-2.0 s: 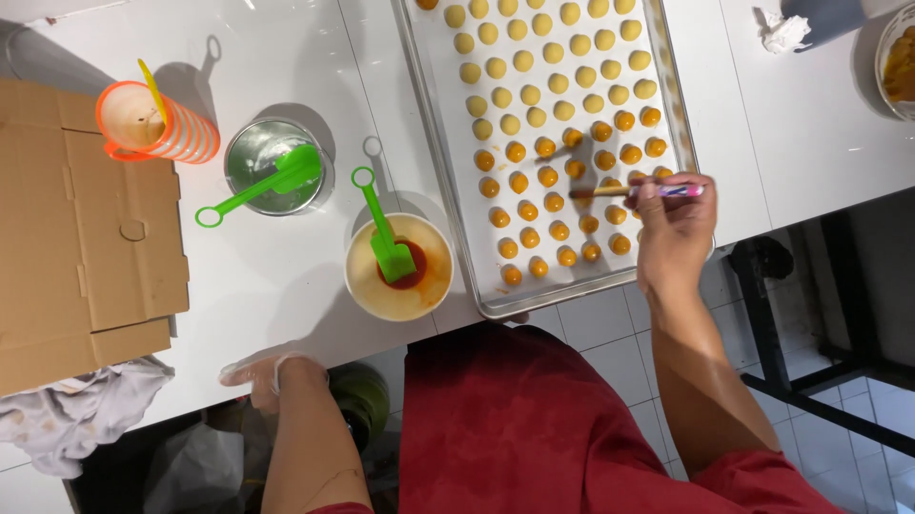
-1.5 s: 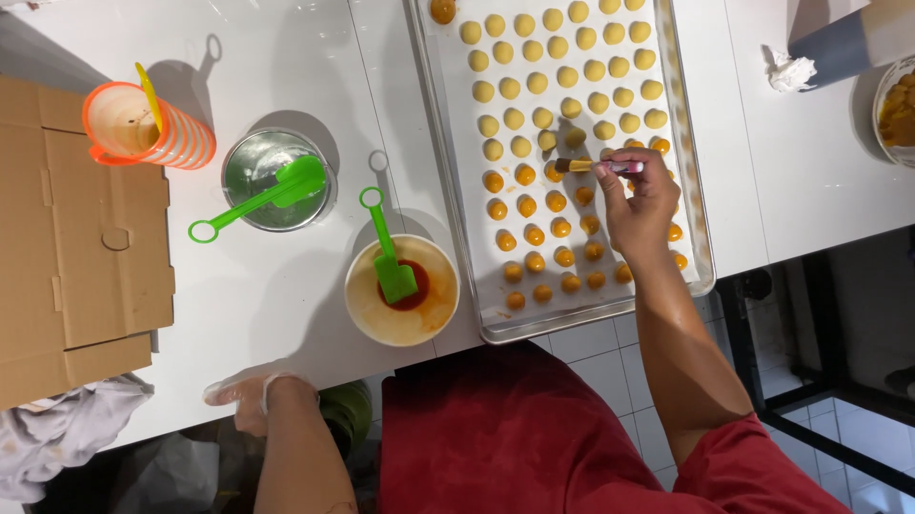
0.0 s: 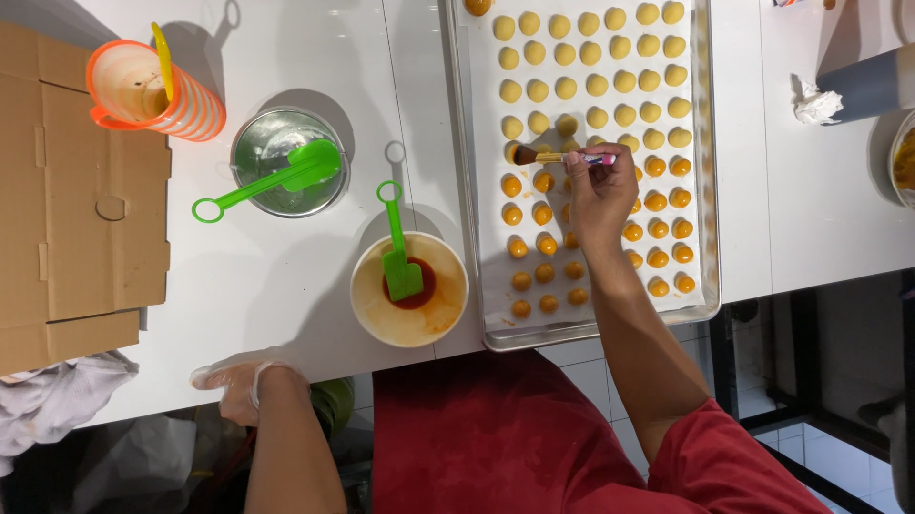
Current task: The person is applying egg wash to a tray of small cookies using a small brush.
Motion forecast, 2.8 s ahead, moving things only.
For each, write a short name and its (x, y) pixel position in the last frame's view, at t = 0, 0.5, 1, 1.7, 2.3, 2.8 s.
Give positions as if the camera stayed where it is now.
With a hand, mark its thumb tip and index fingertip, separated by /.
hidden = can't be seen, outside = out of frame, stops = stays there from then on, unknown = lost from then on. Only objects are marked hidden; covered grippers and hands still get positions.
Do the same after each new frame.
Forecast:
small pastry brush with pink handle: (565, 157) (576, 164) (532, 36) (551, 46) stops
right hand: (570, 155)/(581, 154) (551, 172)/(559, 175) (524, 48)/(544, 52) (502, 49)/(496, 50) (494, 48)/(495, 52) (492, 46)/(492, 52)

